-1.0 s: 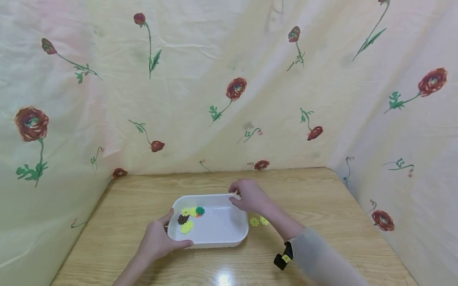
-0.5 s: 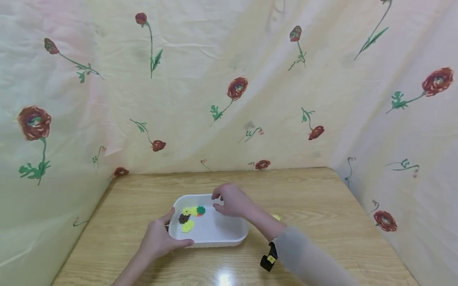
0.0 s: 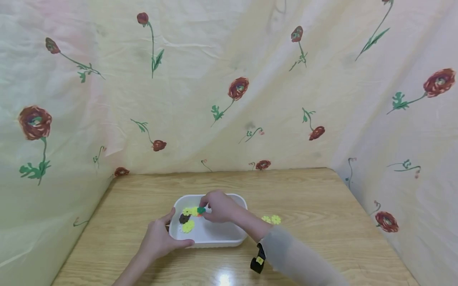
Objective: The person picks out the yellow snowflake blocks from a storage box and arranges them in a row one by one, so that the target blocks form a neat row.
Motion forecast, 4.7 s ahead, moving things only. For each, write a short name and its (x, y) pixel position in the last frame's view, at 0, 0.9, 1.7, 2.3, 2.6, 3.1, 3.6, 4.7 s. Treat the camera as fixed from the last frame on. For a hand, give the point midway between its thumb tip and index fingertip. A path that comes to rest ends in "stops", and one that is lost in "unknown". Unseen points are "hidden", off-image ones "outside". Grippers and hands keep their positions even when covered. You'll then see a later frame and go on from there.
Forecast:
yellow snowflake block: (188, 228) (188, 228) (188, 228) (188, 228) (187, 229) (189, 230) (192, 224) (226, 199)
right hand: (209, 213) (201, 220) (198, 228) (194, 230) (194, 232) (195, 231) (201, 223) (229, 201)

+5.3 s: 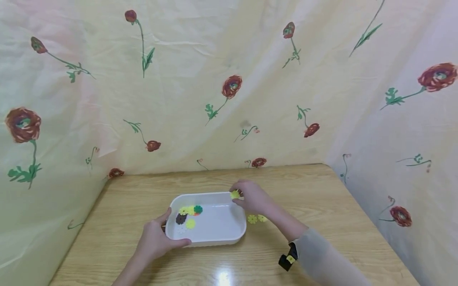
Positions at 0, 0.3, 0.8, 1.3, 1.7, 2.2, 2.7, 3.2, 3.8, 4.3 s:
yellow snowflake block: (235, 195) (242, 192) (249, 192) (258, 193) (263, 194) (272, 197) (276, 201) (279, 205) (280, 210) (281, 211)
right hand: (239, 197) (246, 195) (253, 194) (263, 195) (267, 196) (276, 199) (281, 202) (284, 206) (285, 211) (286, 213)

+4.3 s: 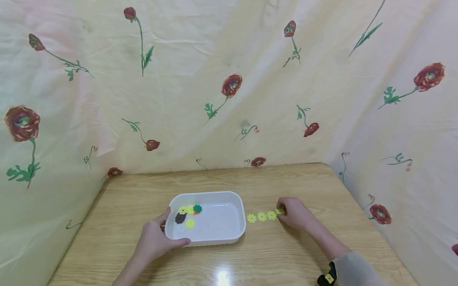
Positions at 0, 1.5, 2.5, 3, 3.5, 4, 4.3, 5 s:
right hand: (285, 214) (287, 218) (280, 200) (264, 193) (247, 192) (227, 197) (219, 201) (208, 208)

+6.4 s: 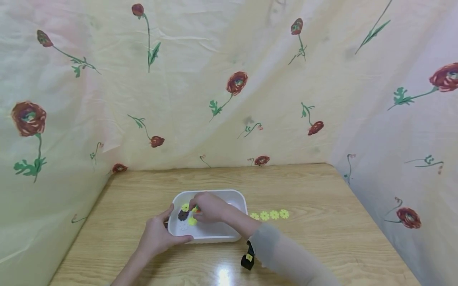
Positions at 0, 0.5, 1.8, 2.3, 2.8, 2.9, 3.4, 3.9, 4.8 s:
yellow snowflake block: (192, 221) (192, 221) (191, 221) (192, 221) (198, 214) (199, 211) (209, 203) (218, 198) (229, 196)
right hand: (199, 214) (197, 219) (198, 224) (197, 224) (201, 216) (203, 214) (212, 206) (220, 201) (231, 198)

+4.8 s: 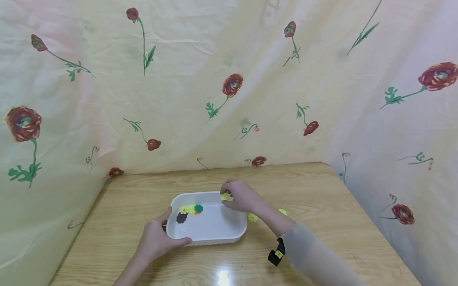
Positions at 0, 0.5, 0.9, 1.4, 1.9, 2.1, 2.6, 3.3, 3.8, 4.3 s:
yellow snowflake block: (226, 197) (230, 196) (233, 195) (237, 194) (241, 193) (244, 193) (251, 192) (264, 194) (276, 194) (283, 197)
right hand: (229, 199) (234, 199) (236, 197) (240, 196) (244, 196) (247, 195) (255, 195) (268, 196) (280, 195) (287, 198)

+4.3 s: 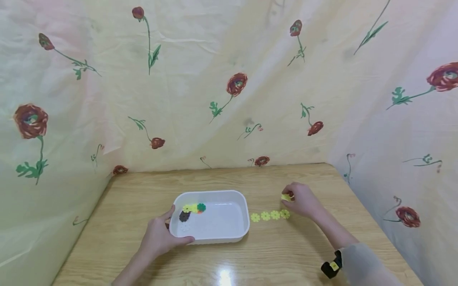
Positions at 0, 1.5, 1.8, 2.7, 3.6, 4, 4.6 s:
yellow snowflake block: (286, 197) (295, 205) (295, 207) (294, 210) (295, 214) stops
left hand: (190, 222) (195, 211) stops
right hand: (290, 198) (299, 207) (299, 210) (299, 212) (282, 192) (265, 185) (241, 185)

